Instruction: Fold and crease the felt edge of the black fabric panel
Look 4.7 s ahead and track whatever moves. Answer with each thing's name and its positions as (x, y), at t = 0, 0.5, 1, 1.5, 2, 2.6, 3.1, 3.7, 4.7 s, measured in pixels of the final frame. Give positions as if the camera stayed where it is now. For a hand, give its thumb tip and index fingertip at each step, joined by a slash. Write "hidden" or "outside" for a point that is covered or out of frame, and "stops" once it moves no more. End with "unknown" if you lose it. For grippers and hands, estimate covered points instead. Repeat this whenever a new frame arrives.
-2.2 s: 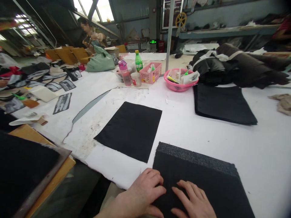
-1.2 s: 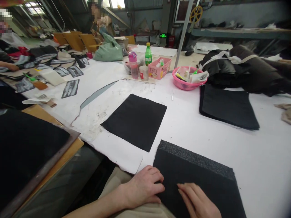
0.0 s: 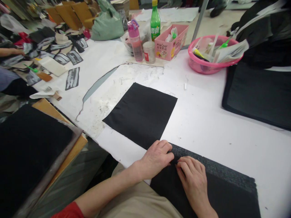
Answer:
black fabric panel with felt edge: (206, 192) (203, 199) (203, 198) (204, 193) (203, 193) (202, 193) (202, 186) stops
left hand: (171, 162)/(170, 159) (171, 161)/(168, 160) (171, 162)/(168, 160) (170, 161)/(166, 157) (173, 161)/(169, 158) (171, 160)/(168, 156) (162, 151)/(163, 153) stops
right hand: (180, 165)/(178, 166) (197, 169)/(204, 173) unknown

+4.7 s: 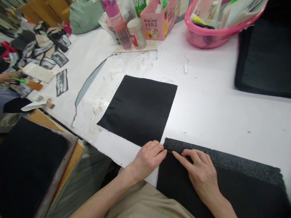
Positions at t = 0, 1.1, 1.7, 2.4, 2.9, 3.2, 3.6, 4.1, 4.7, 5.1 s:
black fabric panel with felt edge: (219, 190) (222, 194) (222, 196) (224, 198) (224, 199) (224, 200) (224, 202) (224, 203) (225, 206) (224, 206)
left hand: (164, 153)/(167, 152) (164, 155)/(167, 151) (160, 156)/(165, 151) (167, 160)/(173, 152) (168, 162)/(176, 155) (170, 163)/(178, 155) (171, 163)/(181, 156) (176, 163)/(186, 157) (180, 165)/(191, 159) (185, 167)/(197, 161)
right hand: (186, 159)/(175, 152) (182, 159)/(174, 151) (181, 159)/(173, 151) (192, 161)/(183, 155) (194, 162)/(183, 155) (196, 163)/(185, 155) (204, 164)/(192, 158) (206, 165)/(194, 158) (214, 168)/(202, 162) (218, 170)/(206, 163)

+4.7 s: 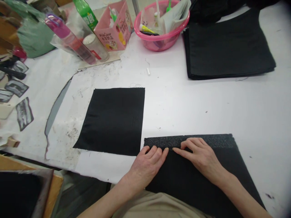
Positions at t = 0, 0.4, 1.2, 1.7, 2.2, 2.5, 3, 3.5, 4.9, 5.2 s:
black fabric panel with felt edge: (196, 180) (195, 181) (198, 181) (197, 181) (198, 181) (198, 180) (199, 180) (200, 179) stops
left hand: (159, 159)/(168, 150) (163, 159)/(172, 150) (168, 159)/(180, 151) (174, 159)/(184, 150) (178, 159)/(188, 151) (180, 159)/(190, 151) (184, 159)/(196, 151) (189, 159)/(200, 152) (198, 158)/(212, 151) (203, 159)/(213, 151)
right hand: (184, 151)/(175, 149) (187, 152)/(178, 149) (198, 152)/(188, 150) (198, 153)/(189, 150) (208, 153)/(196, 149) (207, 154)/(196, 150) (217, 152)/(205, 149) (219, 153)/(207, 149) (236, 154)/(222, 150) (235, 154)/(221, 150)

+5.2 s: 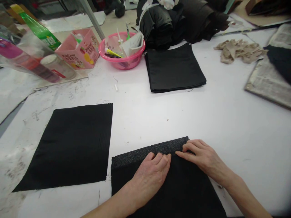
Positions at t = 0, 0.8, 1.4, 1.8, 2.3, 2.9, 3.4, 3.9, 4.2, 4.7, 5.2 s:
left hand: (163, 166)/(172, 155) (169, 164)/(177, 153) (175, 163)/(182, 152) (179, 162)/(184, 152) (179, 162)/(185, 151) (179, 162)/(185, 152) (184, 160)/(188, 153) stops
right hand: (187, 155)/(177, 153) (194, 153)/(183, 151) (196, 151)/(185, 149) (196, 153)/(186, 149) (200, 151)/(193, 145) (199, 151)/(191, 149) (199, 154)/(191, 149) (201, 151)/(193, 147) (201, 152)/(193, 149) (204, 156)/(193, 149) (204, 158)/(192, 150)

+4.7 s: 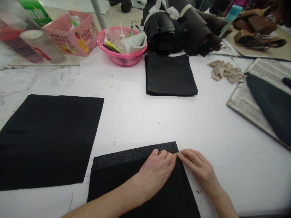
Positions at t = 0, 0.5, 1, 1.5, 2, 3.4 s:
black fabric panel with felt edge: (140, 190) (140, 191) (140, 194) (141, 198) (143, 202) (144, 217)
left hand: (171, 164)/(176, 156) (169, 166)/(174, 156) (127, 175)/(139, 166) (113, 181)/(125, 173) (113, 182)/(125, 174) (139, 182)/(141, 181)
right hand: (188, 162)/(179, 154) (188, 164)/(178, 155) (189, 163)/(179, 154) (169, 159)/(170, 159) (170, 166)/(173, 165) (192, 174)/(193, 168)

